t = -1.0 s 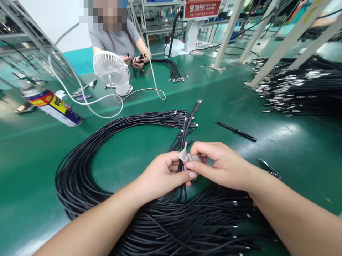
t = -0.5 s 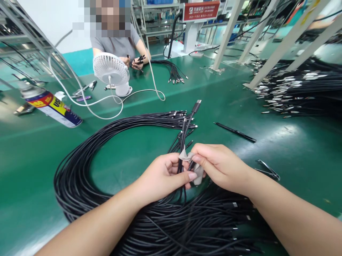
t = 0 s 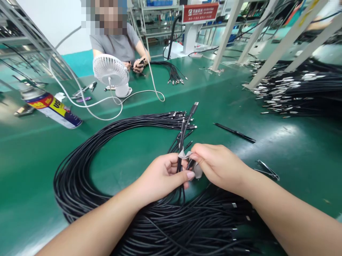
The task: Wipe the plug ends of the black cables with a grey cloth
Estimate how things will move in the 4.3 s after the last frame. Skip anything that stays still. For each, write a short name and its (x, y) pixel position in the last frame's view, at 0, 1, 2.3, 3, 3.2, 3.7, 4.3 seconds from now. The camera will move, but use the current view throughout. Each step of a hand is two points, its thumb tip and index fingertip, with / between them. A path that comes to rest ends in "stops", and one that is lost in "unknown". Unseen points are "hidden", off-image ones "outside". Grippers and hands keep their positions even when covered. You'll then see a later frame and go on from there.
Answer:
grey cloth: (194, 166) (193, 163) (192, 156) (190, 170) (190, 167) (194, 167) (214, 142)
black cable: (187, 170) (187, 169) (188, 165) (183, 176) (183, 175) (184, 175) (186, 162)
left hand: (201, 175)/(187, 170) (202, 176)/(188, 170) (203, 171)/(188, 171) (206, 178)/(193, 174) (206, 180)/(194, 173) (202, 177)/(192, 173) (200, 167)/(186, 169)
right hand: (194, 155)/(193, 163) (191, 156)/(190, 164) (195, 151)/(194, 162) (187, 162)/(197, 171) (192, 155)/(199, 168) (196, 151)/(201, 162) (218, 124)/(215, 138)

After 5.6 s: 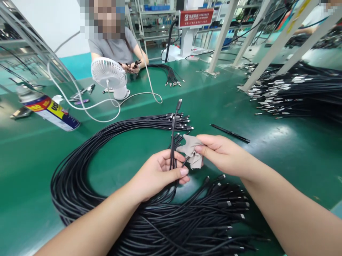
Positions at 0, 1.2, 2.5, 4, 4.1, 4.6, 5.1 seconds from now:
grey cloth: (192, 151) (199, 153) (203, 147) (197, 154) (197, 153) (199, 147) (212, 139)
black cable: (175, 121) (175, 120) (171, 121) (183, 119) (179, 118) (179, 120) (176, 122)
black cable: (183, 164) (183, 179) hidden hidden hidden hidden hidden
left hand: (195, 171)/(184, 163) (183, 155)/(178, 160) (183, 154)/(181, 159) (190, 159)/(182, 164) (189, 159)/(181, 165) stops
right hand: (189, 150)/(193, 158) (194, 156)/(200, 163) (211, 129)/(203, 142) (194, 146)/(195, 145) (196, 143)/(193, 145) (195, 136)/(202, 144) (209, 123)/(204, 131)

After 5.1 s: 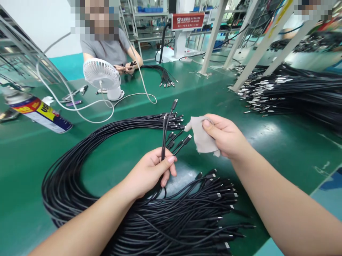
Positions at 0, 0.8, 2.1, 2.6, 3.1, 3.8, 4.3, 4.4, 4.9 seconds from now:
grey cloth: (203, 136) (192, 147) (192, 145) (191, 138) (200, 129) (196, 147) (200, 173) (197, 170) (199, 131)
black cable: (163, 151) (165, 152) (163, 153) (164, 151) (160, 152) (165, 150) (170, 150) (172, 153) (177, 162)
black cable: (168, 120) (174, 117) (170, 118) (171, 117) (161, 118) (170, 119) (179, 124) (183, 129) (185, 141)
black cable: (176, 151) (179, 157) (176, 156) (178, 155) (173, 152) (178, 172) hidden hidden hidden
left hand: (180, 156)/(173, 162) (184, 162)/(178, 162) (182, 158)/(179, 164) (183, 159)/(180, 164) (183, 159)/(168, 160) (179, 157)/(178, 161) (180, 155)/(176, 163) (182, 158)/(179, 166) (186, 166)/(181, 180)
right hand: (200, 121)/(196, 128) (184, 139)/(190, 149) (187, 135)/(192, 144) (193, 130)/(200, 140) (201, 121)/(206, 134) (189, 142)/(194, 150) (205, 182)/(218, 183) (202, 176)/(213, 180) (201, 117)/(191, 121)

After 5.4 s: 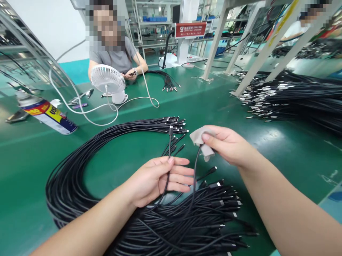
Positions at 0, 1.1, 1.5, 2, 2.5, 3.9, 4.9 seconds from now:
grey cloth: (204, 141) (182, 162) (187, 165) (183, 157) (183, 162) (180, 163) (181, 165)
black cable: (195, 171) (169, 179) (169, 179) (165, 184) (165, 184) (165, 178) (164, 178)
left hand: (178, 158)/(188, 162) (188, 171)/(181, 177) (190, 173)/(183, 177) (189, 171)/(180, 178) (188, 169)/(180, 178) (182, 169)/(184, 175) (182, 175)/(180, 177)
right hand: (197, 135)/(194, 140) (178, 163)/(182, 164) (178, 166)/(187, 164) (180, 157)/(187, 161) (180, 161)/(186, 164) (178, 163)/(183, 169) (179, 165)/(186, 169)

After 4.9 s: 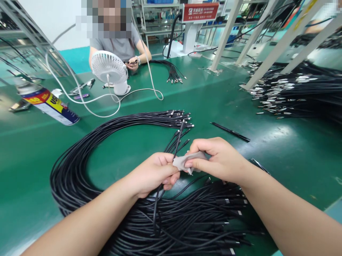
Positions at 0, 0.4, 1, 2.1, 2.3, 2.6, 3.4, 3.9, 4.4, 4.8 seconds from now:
grey cloth: (186, 161) (187, 158) (187, 156) (203, 139) (189, 151) (192, 157) (201, 144) (219, 170) (220, 131) (199, 169)
black cable: (174, 156) (173, 154) (175, 167) (169, 158) (171, 160) (172, 160) (173, 160) (176, 155) (188, 169) (191, 174)
black cable: (168, 174) (169, 174) (174, 179) (177, 162) (177, 166) (176, 168) (181, 164) (200, 197) hidden hidden
left hand: (188, 172)/(185, 174) (191, 164)/(184, 173) (193, 175)/(190, 176) (191, 165)/(174, 166) (194, 171)/(177, 171) (195, 174)/(180, 173) (197, 175)/(179, 171) (191, 159)/(187, 172) (198, 180)/(195, 194) (201, 190)/(196, 208)
right hand: (184, 161)/(191, 165) (188, 158)/(196, 160) (191, 147)/(193, 158) (206, 128)/(198, 136) (190, 145)/(188, 151) (185, 152)/(198, 159) (198, 134)/(199, 142) (205, 163)/(224, 169) (215, 115)/(208, 124) (196, 163)/(209, 173)

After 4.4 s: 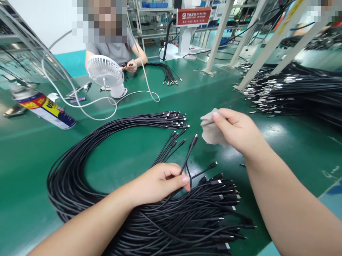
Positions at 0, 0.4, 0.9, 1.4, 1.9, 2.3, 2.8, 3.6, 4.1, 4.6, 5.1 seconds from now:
grey cloth: (213, 130) (194, 167) (201, 129) (184, 155) (194, 149) (188, 166) (193, 154) (183, 174) (185, 181) (183, 176) (190, 171)
black cable: (183, 168) (186, 172) (182, 173) (180, 177) (179, 168) (180, 184) (176, 167) (174, 170) (173, 165) (172, 166) (169, 180)
left hand: (192, 177)/(190, 192) (195, 187)/(191, 204) (192, 182)/(186, 200) (191, 173)/(193, 179) (189, 169)/(184, 178) (196, 181)/(188, 181) (189, 166)/(183, 173) (189, 167)/(180, 174) (186, 160)/(178, 169) (185, 158)/(179, 168) (191, 168)/(187, 180)
right hand: (207, 115)/(202, 123) (191, 162)/(203, 171) (202, 122)/(194, 133) (183, 154)/(177, 154) (185, 145)/(190, 151) (180, 166)/(182, 167) (183, 144)/(187, 152) (173, 160)/(186, 160) (188, 174)/(184, 166) (183, 165)/(179, 171) (185, 163)/(179, 167)

